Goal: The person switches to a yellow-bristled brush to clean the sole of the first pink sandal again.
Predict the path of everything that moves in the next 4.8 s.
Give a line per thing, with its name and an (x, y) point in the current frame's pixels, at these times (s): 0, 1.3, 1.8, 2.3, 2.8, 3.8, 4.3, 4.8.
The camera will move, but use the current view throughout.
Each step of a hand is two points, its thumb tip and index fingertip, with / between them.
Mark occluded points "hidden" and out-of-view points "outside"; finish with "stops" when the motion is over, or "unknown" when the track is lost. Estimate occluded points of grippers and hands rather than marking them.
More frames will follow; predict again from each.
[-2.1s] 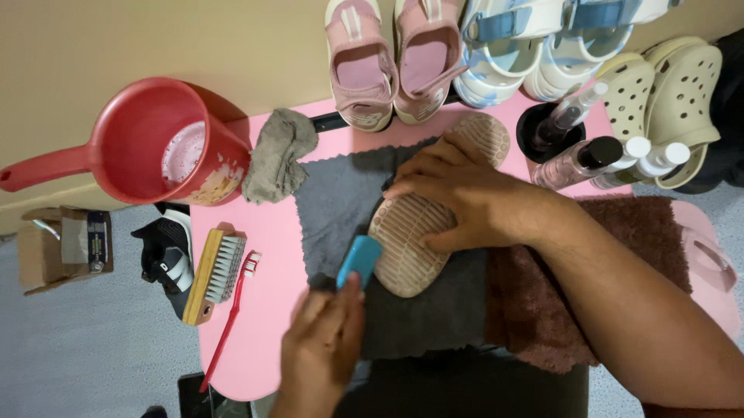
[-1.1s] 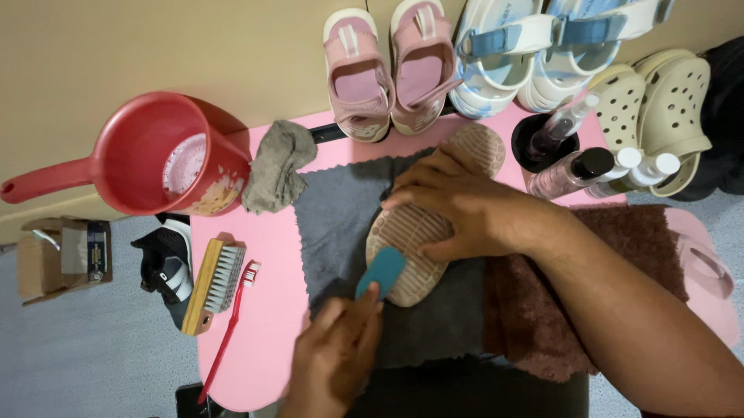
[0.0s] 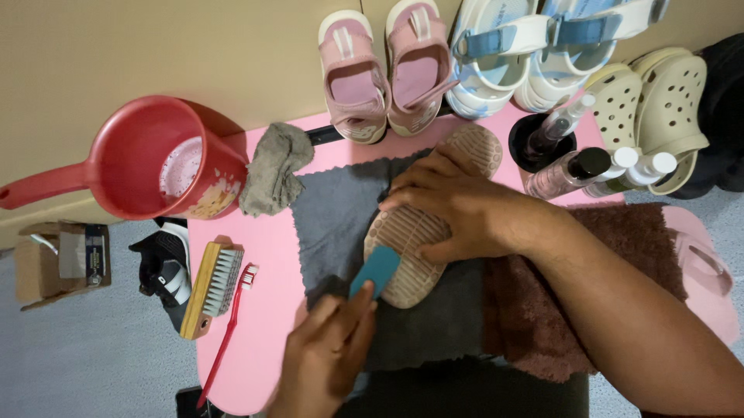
small blue scrub brush: (374, 273) (373, 270) (351, 256) (392, 286) (397, 289) (410, 302) (396, 290) (383, 284)
left hand: (373, 309)/(371, 289) (364, 309)/(371, 286) (350, 292)/(346, 268) (383, 331)/(386, 300) (377, 331)/(393, 303) (401, 341)/(407, 316) (384, 333)/(390, 309) (378, 319)/(380, 296)

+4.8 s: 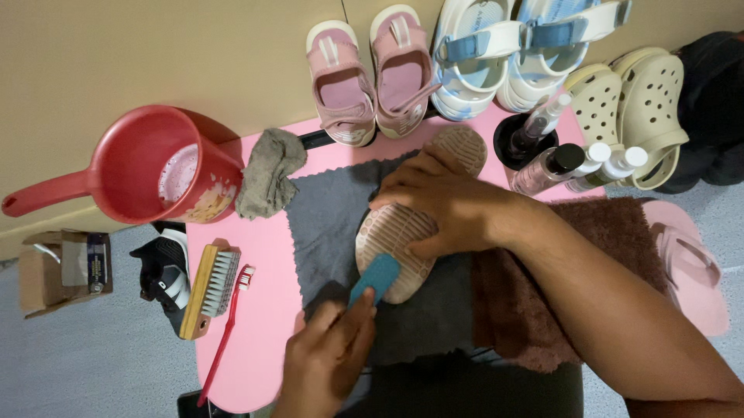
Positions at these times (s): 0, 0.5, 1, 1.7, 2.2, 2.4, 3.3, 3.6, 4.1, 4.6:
small blue scrub brush: (374, 281) (392, 294) (400, 303) (403, 298) (401, 302) (379, 320) (363, 321) (373, 295) (373, 299) (368, 274)
left hand: (370, 314)/(371, 292) (381, 326)/(387, 304) (390, 341)/(394, 315) (394, 335)/(399, 307) (388, 342)/(394, 313) (372, 349)/(375, 332) (363, 343)/(360, 335) (370, 329)/(369, 305) (370, 330)/(367, 309) (370, 313)/(368, 290)

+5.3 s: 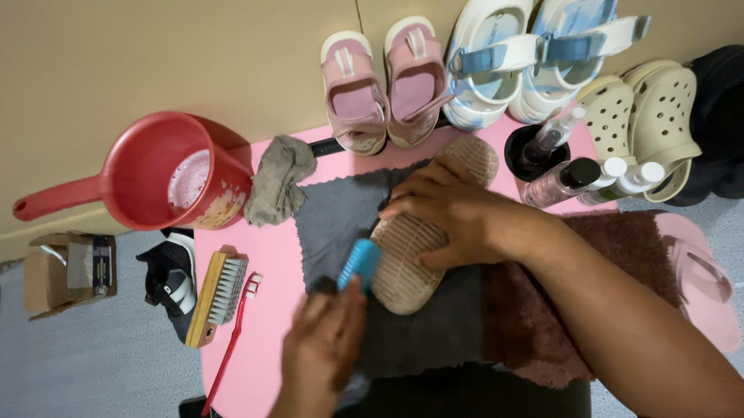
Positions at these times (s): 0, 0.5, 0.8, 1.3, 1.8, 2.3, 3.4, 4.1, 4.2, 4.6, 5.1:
small blue scrub brush: (358, 266) (350, 263) (349, 264) (349, 263) (372, 280) (374, 283) (366, 273) (373, 279) (349, 264) (373, 279) (365, 276)
left hand: (360, 304)/(358, 280) (350, 297)/(348, 272) (355, 304)/(353, 279) (349, 297)/(346, 273) (367, 311)/(369, 302) (371, 317)/(371, 295) (362, 318)/(360, 288) (363, 320)/(372, 297) (348, 298)/(347, 271) (370, 316)/(371, 295) (363, 314)/(363, 290)

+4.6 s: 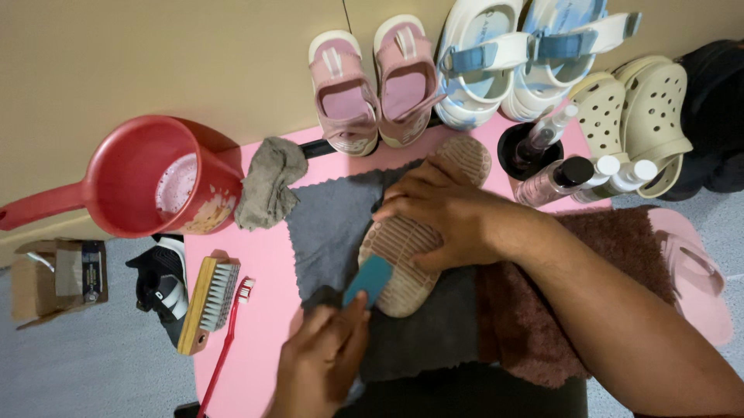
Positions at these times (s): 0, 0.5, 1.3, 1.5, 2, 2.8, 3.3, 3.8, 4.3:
small blue scrub brush: (367, 282) (359, 279) (398, 306) (409, 318) (386, 300) (373, 296) (384, 312) (388, 323) (375, 331)
left hand: (365, 320)/(365, 298) (357, 317)/(357, 293) (380, 353)/(393, 323) (399, 359)/(403, 331) (381, 339)/(380, 313) (368, 323)/(370, 306) (374, 351)/(378, 324) (377, 370)/(381, 336) (365, 362)/(368, 343)

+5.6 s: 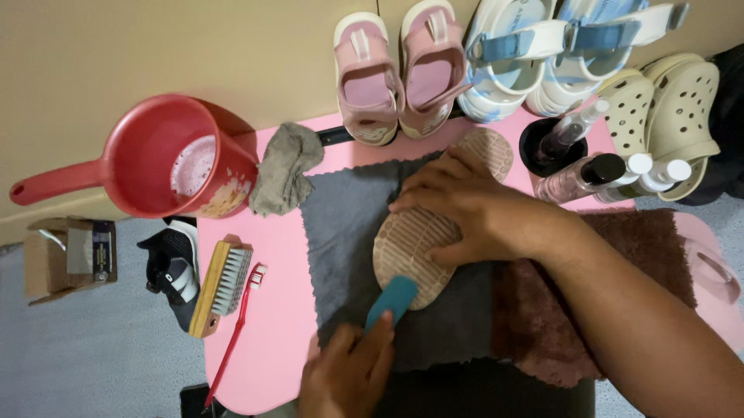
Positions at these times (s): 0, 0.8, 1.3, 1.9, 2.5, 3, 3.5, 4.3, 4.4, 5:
small blue scrub brush: (392, 302) (393, 283) (366, 263) (370, 288) (389, 327) (396, 309) (399, 293) (389, 331) (406, 317) (422, 311)
left hand: (387, 337)/(388, 317) (363, 333)/(391, 295) (367, 300)/(368, 282) (369, 326)/(367, 300) (389, 357)/(386, 356) (397, 347)/(393, 321) (401, 330)/(398, 305) (386, 361)/(387, 346) (402, 351)/(404, 329) (417, 361)/(419, 322)

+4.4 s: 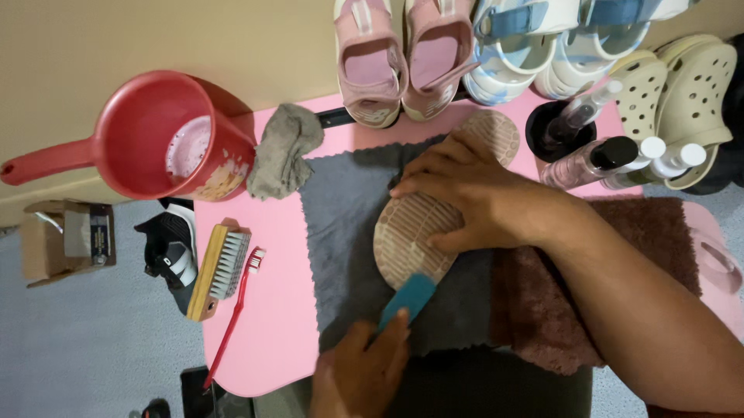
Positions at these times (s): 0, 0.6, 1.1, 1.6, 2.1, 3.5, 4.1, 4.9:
small blue scrub brush: (407, 302) (423, 297) (380, 283) (403, 278) (371, 252) (152, 139) (139, 162) (310, 244)
left hand: (403, 336)/(404, 314) (417, 346)/(420, 307) (375, 317)/(377, 294) (398, 317)/(400, 292) (373, 287)/(369, 263) (160, 146)/(131, 184) (127, 191)/(126, 189) (310, 275)/(298, 237)
right hand: (436, 246)/(396, 198) (435, 247)/(397, 198) (435, 245)/(397, 197) (434, 244)/(398, 197) (436, 246)/(399, 197) (453, 212)/(414, 190) (448, 214)/(419, 188) (450, 219)/(416, 191)

